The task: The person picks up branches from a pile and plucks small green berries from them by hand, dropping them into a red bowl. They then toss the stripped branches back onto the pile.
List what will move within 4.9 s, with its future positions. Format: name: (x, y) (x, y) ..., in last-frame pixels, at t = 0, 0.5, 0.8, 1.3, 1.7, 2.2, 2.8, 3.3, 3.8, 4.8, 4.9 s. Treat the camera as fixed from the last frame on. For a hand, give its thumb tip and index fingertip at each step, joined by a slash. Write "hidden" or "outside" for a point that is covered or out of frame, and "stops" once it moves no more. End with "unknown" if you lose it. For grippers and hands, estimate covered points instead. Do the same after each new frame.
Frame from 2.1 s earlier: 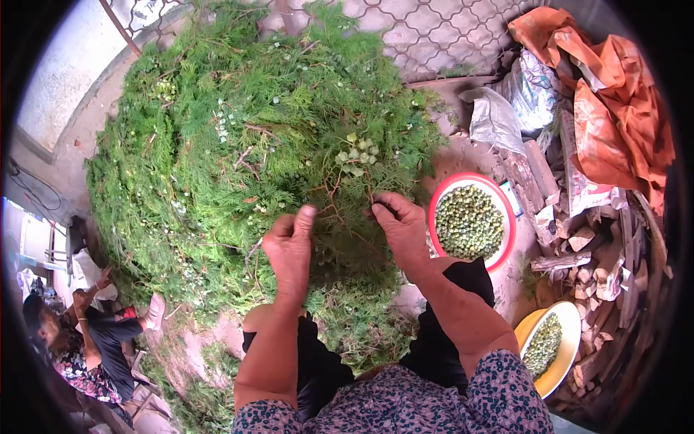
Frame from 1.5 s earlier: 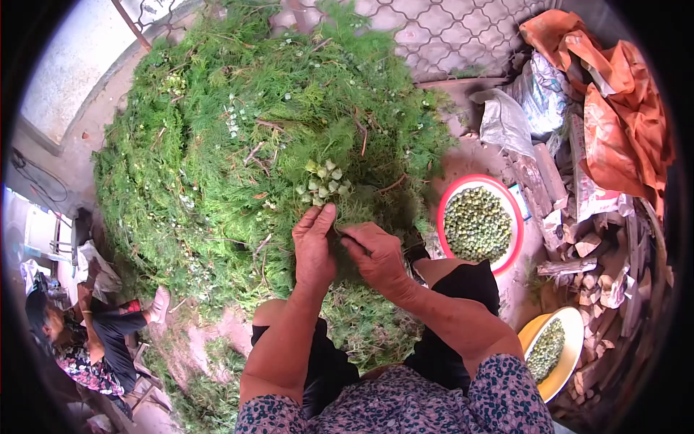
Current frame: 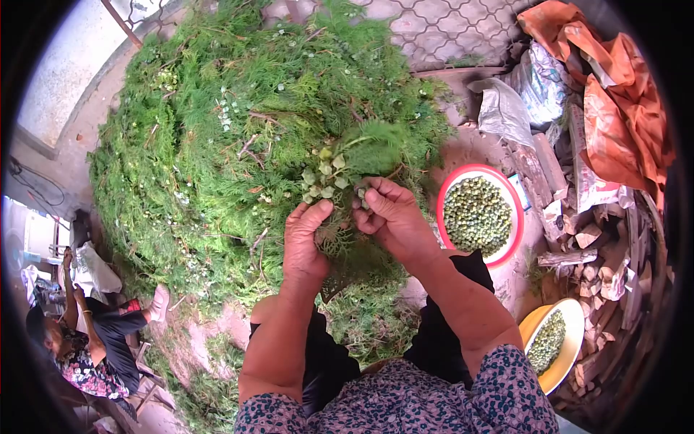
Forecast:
cypress branch with a cluster of green berries: (336, 195) (341, 195) (343, 198) (344, 198) (344, 199) (346, 199) (350, 201) (348, 199) (360, 204) (383, 213) (385, 215)
left hand: (330, 204)/(331, 196) (337, 206)/(335, 198) (339, 210)/(340, 199) (349, 213)/(349, 203) (345, 216)/(348, 205) (347, 213)/(351, 210) (351, 215)/(355, 211) (347, 215)/(349, 216) (365, 225)/(366, 229) (379, 238)/(374, 245) (381, 245)/(374, 251)
right hand: (365, 195)/(358, 188) (351, 212)/(349, 202) (365, 208)/(355, 202) (366, 207)/(364, 188) (358, 211)/(355, 201) (391, 187)/(381, 188) (376, 195)/(373, 197) (396, 186)/(390, 180) (382, 196)/(381, 187) (530, 187)/(529, 182) (511, 184)/(509, 176)

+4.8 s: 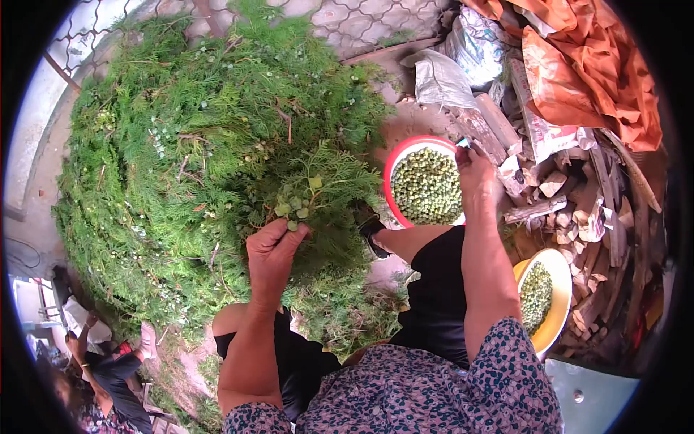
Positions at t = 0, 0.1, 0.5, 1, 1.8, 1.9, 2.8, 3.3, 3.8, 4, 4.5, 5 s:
cypress branch with a cluster of green berries: (304, 204) (306, 205) (317, 260) (330, 313) (329, 323) (330, 322) (330, 318) (332, 317) (337, 315) (337, 315) (341, 315) (343, 303)
left hand: (304, 229)/(302, 237) (308, 235)/(303, 243) (331, 285)/(322, 295) (344, 329)/(346, 324) (344, 331)/(343, 332) (346, 331)/(346, 332) (343, 325)/(339, 331) (346, 325)/(343, 321) (346, 325)/(342, 316) (348, 325)/(343, 316) (340, 324)/(340, 316) (337, 319)/(334, 309)
right hand: (470, 146)/(469, 141) (440, 145)/(438, 138) (351, 239)/(353, 235) (397, 267)/(386, 267) (348, 326)/(342, 314) (350, 323)/(344, 313) (352, 318)/(350, 312) (353, 317)/(351, 311) (356, 312)/(352, 303) (352, 315)/(350, 302) (361, 307)/(356, 302) (461, 183)/(454, 179)

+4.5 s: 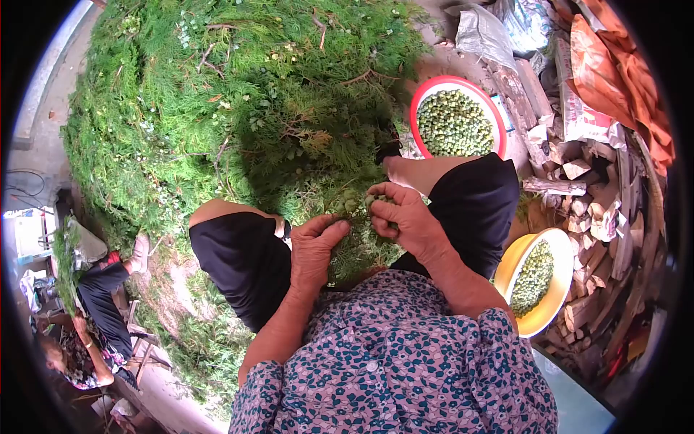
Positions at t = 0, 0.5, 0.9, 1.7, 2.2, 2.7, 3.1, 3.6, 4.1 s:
right hand: (372, 207)/(367, 201) (493, 118)/(485, 113) (510, 107)/(512, 107) (349, 223)/(346, 202) (377, 192)/(368, 185) (363, 200)/(358, 201) (364, 199)/(357, 200) (376, 195)/(368, 197) (362, 215)/(357, 211)

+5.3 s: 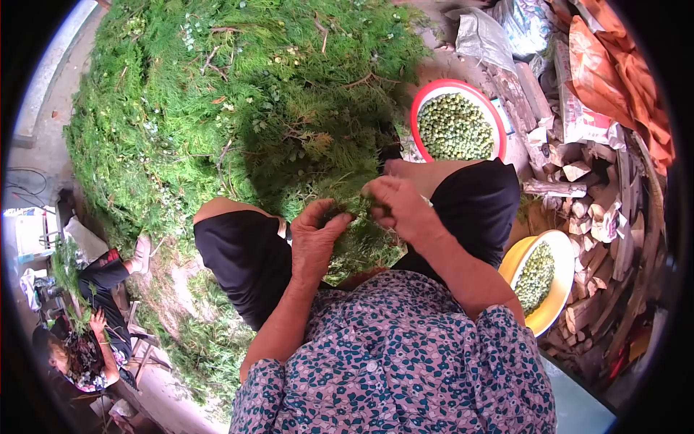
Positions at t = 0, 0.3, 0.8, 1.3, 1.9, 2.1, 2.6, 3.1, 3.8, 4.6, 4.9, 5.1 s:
cypress branch with a cluster of green berries: (349, 215) (347, 208) (340, 225) (333, 232) (328, 234) (328, 236) (327, 241) (326, 242) (329, 246) (326, 259) (326, 259) (329, 246)
bunch of green cypress sprigs: hidden hidden (293, 144) (281, 132) (249, 135) (246, 137) (268, 165) (284, 160) (270, 181) (304, 197) (299, 197) (272, 182)
left hand: (347, 216)/(341, 203) (323, 204)/(325, 197) (256, 188)/(272, 187) (249, 185)/(265, 180) (232, 194)/(247, 184) (232, 195)/(245, 187) (225, 206)/(246, 239) (230, 207)/(251, 252) (227, 225)/(243, 262) (241, 220)/(263, 211) (233, 214)/(255, 202) (215, 225)/(239, 210)
right hand: (368, 190)/(364, 195) (442, 131)/(436, 133) (500, 121)/(510, 117) (343, 212)/(336, 190) (355, 177)/(347, 174) (341, 203)/(335, 197) (342, 190)/(335, 193) (332, 212)/(330, 210) (329, 237)/(322, 229) (332, 227)/(325, 222) (333, 223)/(329, 212) (414, 147)/(418, 146)

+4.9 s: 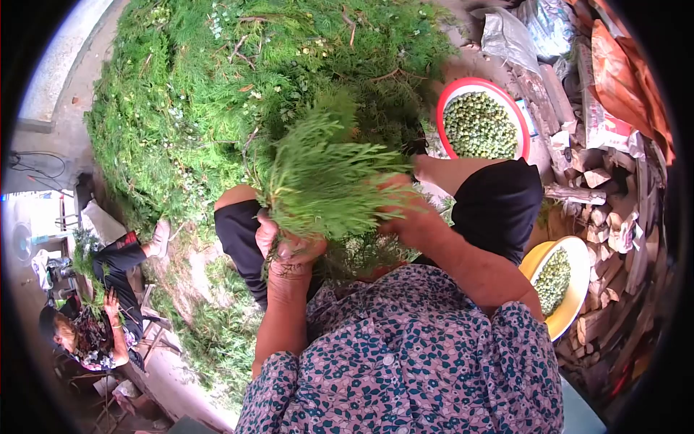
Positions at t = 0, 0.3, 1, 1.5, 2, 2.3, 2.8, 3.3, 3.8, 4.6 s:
cypress branch with a cluster of green berries: (349, 247) (353, 234) (370, 226) (349, 195) (337, 164) (317, 168) (241, 189) (174, 304) hidden hidden
leafy cypress branch with a long curved stem: hidden hidden hidden hidden hidden hidden hidden (269, 153) (269, 153) (271, 136)
bunch of green cypress sprigs: (325, 184) (300, 168) (294, 144) (279, 107) hidden hidden hidden hidden hidden hidden
left hand: (258, 198)/(281, 188) (240, 208)/(266, 194) (253, 195)/(270, 211) (241, 178)/(262, 162) (244, 202)/(272, 180) (322, 233)/(320, 208) (245, 230)/(252, 219) (177, 343)/(180, 343) (171, 351)/(171, 345) (260, 155)/(248, 139)
right hand: (360, 210)/(355, 200) (440, 142)/(445, 141) (347, 198)/(352, 206) (332, 199)/(338, 194) (325, 181)/(330, 174) (306, 177)/(318, 170) (337, 119)/(334, 99) (374, 162)/(373, 155) (396, 139)/(392, 139) (407, 145)/(403, 154)

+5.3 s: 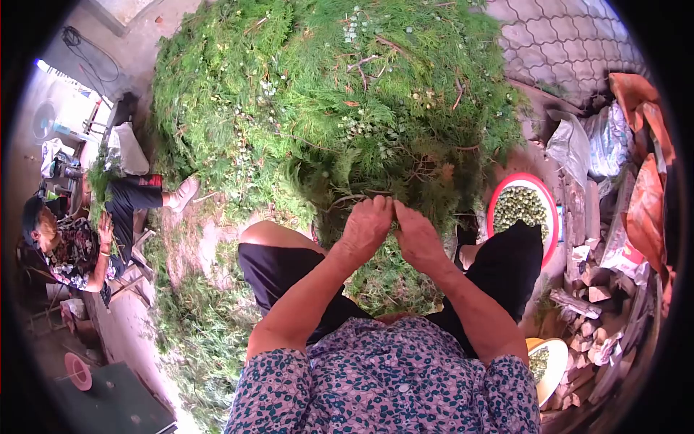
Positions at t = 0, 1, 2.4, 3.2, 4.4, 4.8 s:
leafy cypress branch with a long curved stem: (374, 184) (382, 155) (399, 212) (409, 175) (432, 202) (443, 205)
left hand: (382, 218)/(385, 207) (338, 155)/(324, 150) (360, 207)/(363, 207) (397, 169)/(389, 188) (399, 221)/(385, 246) (400, 223)/(381, 249)
right hand: (399, 223)/(397, 202) (452, 240)/(442, 224) (428, 223)/(428, 213) (467, 180)/(461, 176) (452, 192)/(452, 191) (475, 186)/(467, 191)

